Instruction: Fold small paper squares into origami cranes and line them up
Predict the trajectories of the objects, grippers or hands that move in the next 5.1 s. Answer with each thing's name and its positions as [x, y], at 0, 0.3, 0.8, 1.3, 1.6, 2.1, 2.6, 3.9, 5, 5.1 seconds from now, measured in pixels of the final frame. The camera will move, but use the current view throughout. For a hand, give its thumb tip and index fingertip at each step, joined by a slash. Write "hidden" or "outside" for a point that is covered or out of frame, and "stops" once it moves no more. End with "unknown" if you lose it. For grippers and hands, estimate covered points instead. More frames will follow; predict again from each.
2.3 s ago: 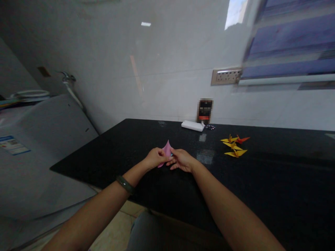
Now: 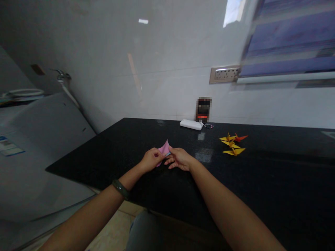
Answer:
pink paper square: [164, 150] [160, 151] [146, 143] [198, 150] [208, 147] [200, 151] [205, 147] [205, 150] [207, 159] [207, 159]
light blue paper square: [167, 153] [164, 153] [154, 153] stops
left hand: [165, 154]/[161, 160] [159, 151]/[159, 157] [139, 143]/[140, 144] [190, 157]/[195, 151] [193, 134]/[202, 138] [194, 142]/[197, 141] [196, 140]/[205, 143] [205, 150]/[202, 148] [207, 154]/[209, 157] [206, 155]/[208, 159]
right hand: [168, 147]/[165, 154] [168, 148]/[165, 154] [163, 151]/[162, 151] [205, 151]/[207, 152] [215, 147]/[218, 150] [218, 157]/[210, 141] [211, 152]/[210, 151] [215, 146]/[215, 151] [211, 150]/[211, 154] [213, 149]/[212, 153]

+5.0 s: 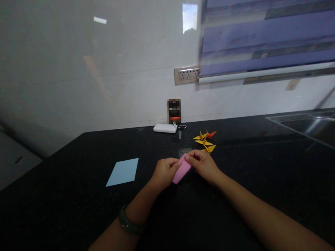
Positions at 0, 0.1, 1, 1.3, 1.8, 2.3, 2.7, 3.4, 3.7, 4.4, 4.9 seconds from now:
pink paper square: [182, 168] [183, 167] [180, 160] [182, 159] [183, 169] [180, 164] [182, 168] [181, 170] [178, 164] [174, 161] [178, 159]
left hand: [181, 162]/[185, 164] [181, 163]/[184, 166] [178, 157]/[179, 161] [180, 158]/[182, 162] [180, 163]/[182, 163] [173, 159]/[176, 160] [179, 161]/[180, 161] [178, 159]/[178, 160] [176, 154]/[179, 157] [177, 156]/[179, 156] [171, 150]/[180, 154]
right hand: [185, 156]/[186, 161] [186, 155]/[187, 159] [183, 160]/[189, 165] [187, 155]/[187, 159] [185, 164]/[184, 167] [187, 161]/[186, 164] [186, 162]/[184, 165] [184, 163]/[185, 171] [182, 160]/[188, 172] [183, 169]/[178, 168] [183, 161]/[186, 167]

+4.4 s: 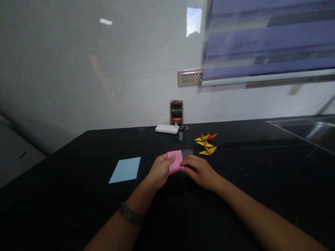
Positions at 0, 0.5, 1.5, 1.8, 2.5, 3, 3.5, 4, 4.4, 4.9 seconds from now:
pink paper square: [176, 161] [179, 159] [181, 162] [183, 166] [178, 163] stops
left hand: [178, 156]/[180, 156] [173, 150]/[181, 154] [182, 158]/[185, 159] [186, 163]/[186, 167] [180, 158]/[179, 161] [179, 159]/[177, 161] [179, 161]/[177, 162] [178, 160]/[176, 162] [180, 159]/[179, 163] [180, 159]/[180, 164]
right hand: [184, 168]/[180, 168] [185, 161]/[187, 167] [186, 157]/[187, 158] [186, 158]/[189, 162] [188, 154]/[187, 164] [188, 157]/[187, 166] [189, 156]/[186, 166] [188, 157]/[186, 167] [184, 158]/[187, 165] [184, 162]/[189, 168]

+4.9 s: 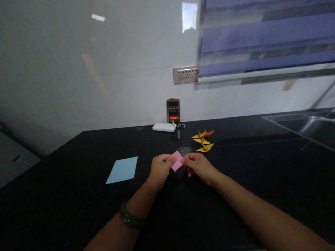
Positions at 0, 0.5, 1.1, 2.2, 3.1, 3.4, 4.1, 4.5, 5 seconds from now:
pink paper square: [176, 161] [180, 160] [180, 168] [184, 169] [180, 157] [183, 159] [184, 158] [184, 158] [180, 162]
left hand: [177, 157]/[177, 162] [179, 158]/[179, 163] [179, 161]/[183, 163] [183, 161]/[181, 166] [176, 153]/[177, 157] [177, 154]/[179, 156] [180, 157]/[182, 155] [179, 157]/[184, 157] [179, 160]/[180, 153]
right hand: [181, 160]/[186, 166] [186, 155]/[187, 160] [186, 160]/[185, 165] [182, 157]/[190, 165] [183, 154]/[186, 161] [184, 153]/[185, 161] [185, 154]/[182, 158] [184, 154]/[182, 158] [182, 156]/[182, 164]

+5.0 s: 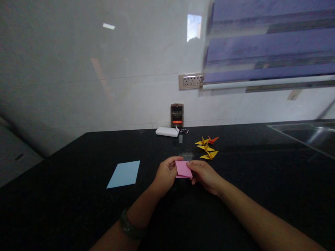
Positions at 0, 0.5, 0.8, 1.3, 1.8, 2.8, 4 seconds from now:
pink paper square: [183, 169] [185, 167] [183, 171] [179, 174] [176, 173] [180, 176] [181, 178]
left hand: [183, 166]/[184, 159] [184, 168]/[184, 169] [182, 165]/[182, 167] [181, 164]/[181, 166] [180, 164]/[180, 165] [183, 166]/[180, 168] [184, 168]/[182, 171]
right hand: [186, 163]/[185, 171] [189, 161]/[189, 166] [187, 166]/[185, 162] [188, 170]/[180, 165] [187, 175]/[178, 171] [186, 169]/[188, 175] [186, 171]/[189, 175]

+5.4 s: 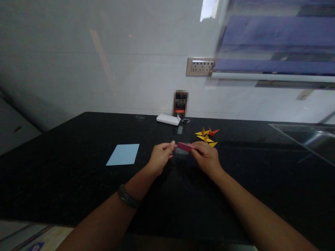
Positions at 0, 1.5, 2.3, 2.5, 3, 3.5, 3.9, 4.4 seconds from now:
pink paper square: [185, 147] [178, 158] [177, 158] [177, 160] [180, 161] [178, 154] [184, 154] [180, 150]
left hand: [177, 143]/[178, 146] [180, 150]/[180, 152] [179, 147]/[178, 152] [181, 150]/[177, 154] [184, 155]/[183, 156] [177, 146]/[175, 148] [183, 150]/[180, 152] [178, 148]/[178, 151]
right hand: [190, 148]/[186, 148] [188, 157]/[178, 152] [186, 163]/[177, 154] [186, 164]/[177, 156] [185, 155]/[185, 160] [195, 151]/[194, 154] [182, 153]/[182, 155] [189, 147]/[183, 149]

